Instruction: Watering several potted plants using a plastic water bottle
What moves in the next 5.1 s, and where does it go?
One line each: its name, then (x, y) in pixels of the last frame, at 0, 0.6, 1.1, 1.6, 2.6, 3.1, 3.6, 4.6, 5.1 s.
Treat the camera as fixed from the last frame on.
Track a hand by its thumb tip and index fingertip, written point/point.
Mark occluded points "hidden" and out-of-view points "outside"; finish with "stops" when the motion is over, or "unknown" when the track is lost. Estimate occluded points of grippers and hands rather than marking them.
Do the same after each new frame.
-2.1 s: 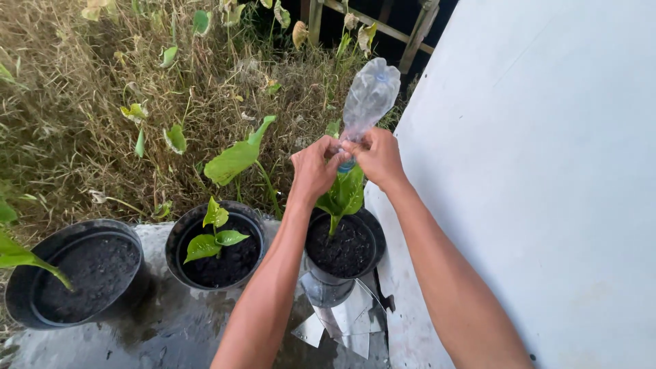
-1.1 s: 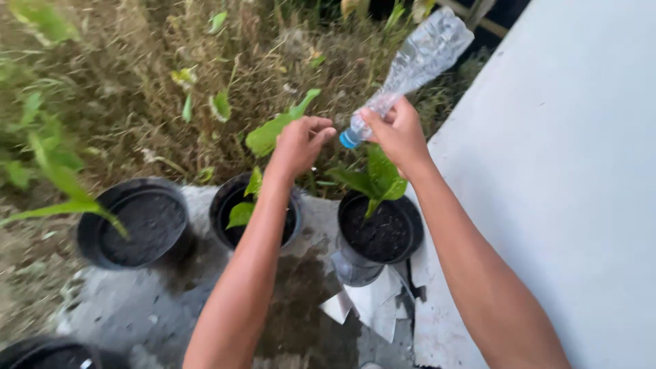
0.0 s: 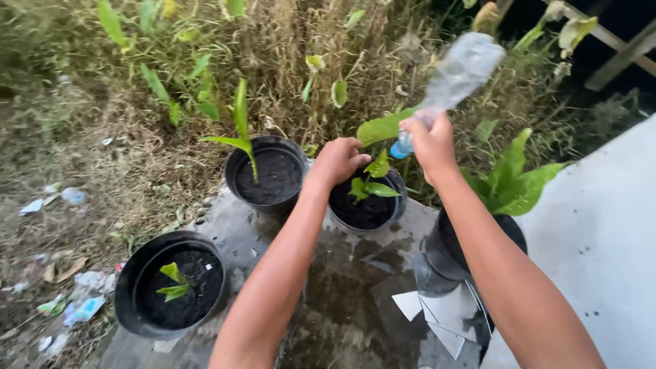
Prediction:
clear crumpled plastic bottle: (448, 90) (445, 81) (399, 91) (403, 86) (293, 101) (106, 189) (120, 190) (259, 17) (407, 76)
blue bottle cap: (399, 151) (403, 151) (372, 159) (359, 152) (275, 183) (143, 266) (145, 265) (251, 106) (381, 156)
left hand: (370, 161)/(363, 148) (367, 162)/(364, 149) (361, 170)/(357, 160) (354, 182)/(349, 173) (248, 194)/(251, 188) (140, 279)/(143, 268) (146, 274)/(152, 266) (242, 135)/(245, 127) (378, 149)/(377, 138)
right hand: (405, 125)/(415, 118) (412, 101)/(409, 112) (378, 112)/(373, 117) (372, 106)/(370, 111) (268, 135)/(274, 139) (101, 229)/(114, 241) (117, 225)/(122, 241) (241, 55)/(249, 67) (383, 101)/(384, 114)

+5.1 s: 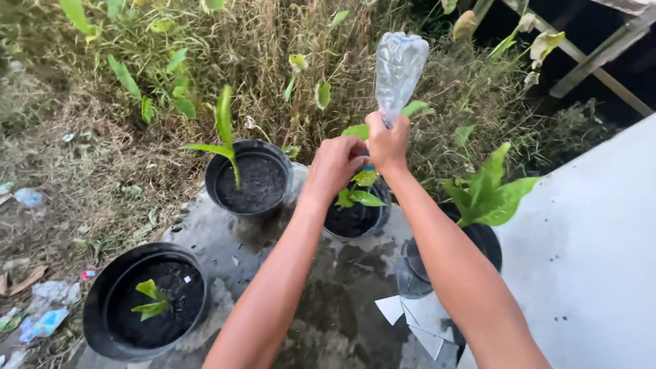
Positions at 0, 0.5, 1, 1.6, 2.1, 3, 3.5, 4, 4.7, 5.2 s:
clear crumpled plastic bottle: (395, 90) (394, 96) (557, 110) (524, 116) (587, 78) (569, 141) (532, 145) (558, 127) (492, 98) (495, 104)
blue bottle cap: (369, 167) (367, 167) (506, 183) (471, 179) (524, 145) (518, 205) (504, 208) (505, 193) (530, 169) (527, 176)
left hand: (366, 161)/(365, 151) (366, 162)/(365, 152) (512, 177)/(508, 171) (473, 179)/(450, 174) (467, 186)/(461, 174) (483, 197)/(481, 182) (424, 200)/(421, 191) (481, 178)/(471, 164) (526, 156)/(503, 141) (528, 156)/(505, 148)
right hand: (372, 114)/(372, 126) (374, 116)/(370, 125) (523, 127)/(518, 144) (490, 133)/(489, 143) (552, 97)/(542, 112) (537, 162)/(532, 172) (513, 166)/(513, 185) (528, 137)/(513, 152) (539, 171)/(508, 168) (525, 178)/(529, 165)

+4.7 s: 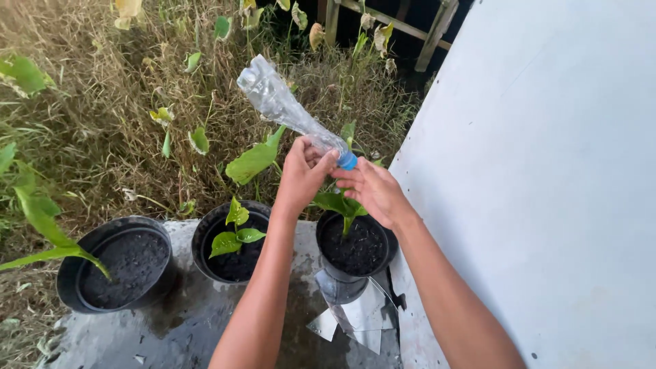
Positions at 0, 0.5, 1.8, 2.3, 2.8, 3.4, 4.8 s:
clear crumpled plastic bottle: (289, 111) (305, 112) (331, 118) (335, 113) (334, 86) (334, 107) (293, 203)
blue bottle cap: (348, 161) (360, 164) (374, 158) (369, 161) (381, 138) (366, 163) (363, 234)
left hand: (337, 152)/(321, 143) (347, 149)/(331, 146) (348, 168)/(331, 160) (345, 162)/(331, 145) (351, 133)/(334, 128) (348, 158)/(335, 155) (342, 226)/(336, 230)
right hand: (358, 159)/(341, 163) (356, 167)/(359, 153) (368, 160)/(366, 151) (362, 166)/(367, 151) (372, 142)/(379, 128) (358, 168)/(360, 155) (365, 216)/(361, 229)

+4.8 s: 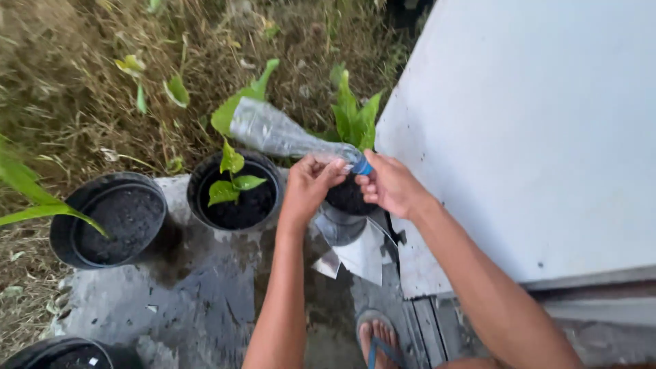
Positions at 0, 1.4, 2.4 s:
clear crumpled plastic bottle: (289, 137) hidden (359, 200)
blue bottle cap: (364, 166) hidden (372, 181)
left hand: (342, 160)/(336, 165) (373, 235)/(359, 224) (206, 200)/(174, 175)
right hand: (364, 149)/(361, 163) (408, 198)/(396, 187) (229, 199)/(225, 175)

